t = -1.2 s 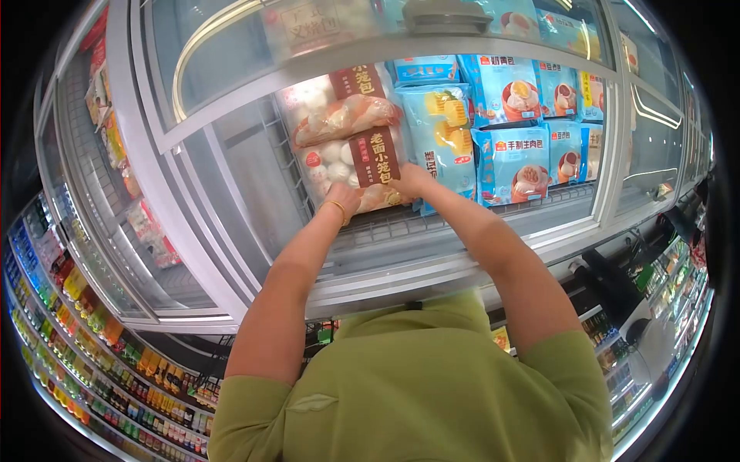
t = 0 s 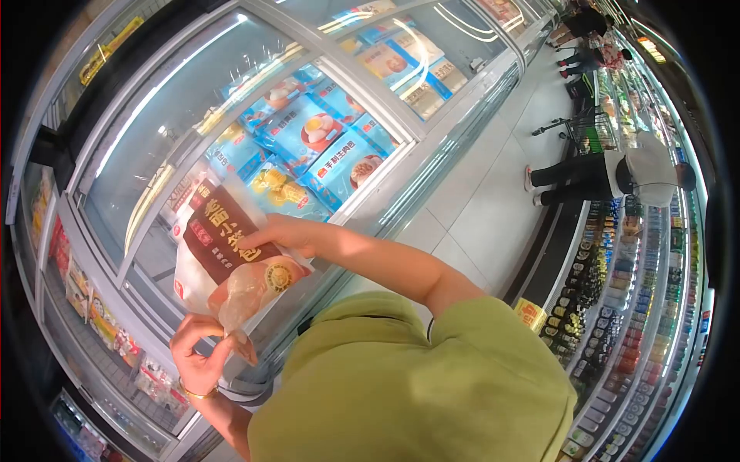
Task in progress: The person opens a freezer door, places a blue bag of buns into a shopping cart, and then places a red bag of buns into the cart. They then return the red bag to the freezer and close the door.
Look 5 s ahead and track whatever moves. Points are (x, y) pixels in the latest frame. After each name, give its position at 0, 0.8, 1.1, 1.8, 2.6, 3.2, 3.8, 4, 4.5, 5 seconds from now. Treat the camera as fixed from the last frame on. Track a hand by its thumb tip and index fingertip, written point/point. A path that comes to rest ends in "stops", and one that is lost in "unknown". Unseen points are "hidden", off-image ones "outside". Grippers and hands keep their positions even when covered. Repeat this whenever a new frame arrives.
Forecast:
red and white bag of buns: (231, 256) (272, 366) (276, 397) outside (341, 407) (343, 412) (342, 406) (341, 406) (341, 447) outside
left hand: (229, 337)/(220, 331) (256, 403)/(239, 372) (277, 433)/(255, 415) outside/(324, 459) (354, 398)/(353, 404) (356, 401)/(351, 403) (355, 396)/(353, 393) (356, 395)/(353, 391) (353, 457)/(342, 453) outside
right hand: (243, 244)/(232, 239) (294, 332)/(269, 300) (273, 357)/(249, 340) outside (336, 395)/(336, 393) (338, 400)/(337, 399) (336, 401)/(334, 400) (336, 402)/(335, 400) (321, 428)/(314, 413) outside/(300, 453)

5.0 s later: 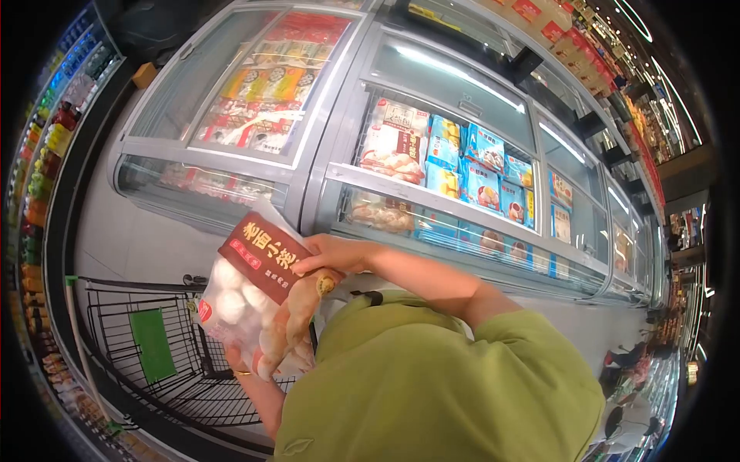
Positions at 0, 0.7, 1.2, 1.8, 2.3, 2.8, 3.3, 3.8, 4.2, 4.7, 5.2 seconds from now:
red and white bag of buns: (264, 295) (446, 155) (448, 147) (423, 155) (405, 155) (390, 191) (386, 195) stops
left hand: (235, 348)/(229, 316) (387, 137)/(398, 139) (401, 124)/(411, 130) (393, 148)/(396, 150) (397, 139)/(393, 144) (377, 194)/(361, 185) (369, 208)/(369, 197) (375, 175)/(377, 158) (382, 166)/(384, 156) (399, 148)/(396, 141) (286, 196)/(285, 199)
right hand: (297, 271)/(289, 266) (503, 167)/(485, 154) (487, 147)/(485, 135) (457, 152)/(453, 150) (430, 157)/(427, 158) (426, 200)/(424, 201) (411, 203)/(411, 191) (413, 171)/(413, 154) (409, 169)/(412, 155) (414, 165)/(413, 163) (392, 176)/(391, 171)

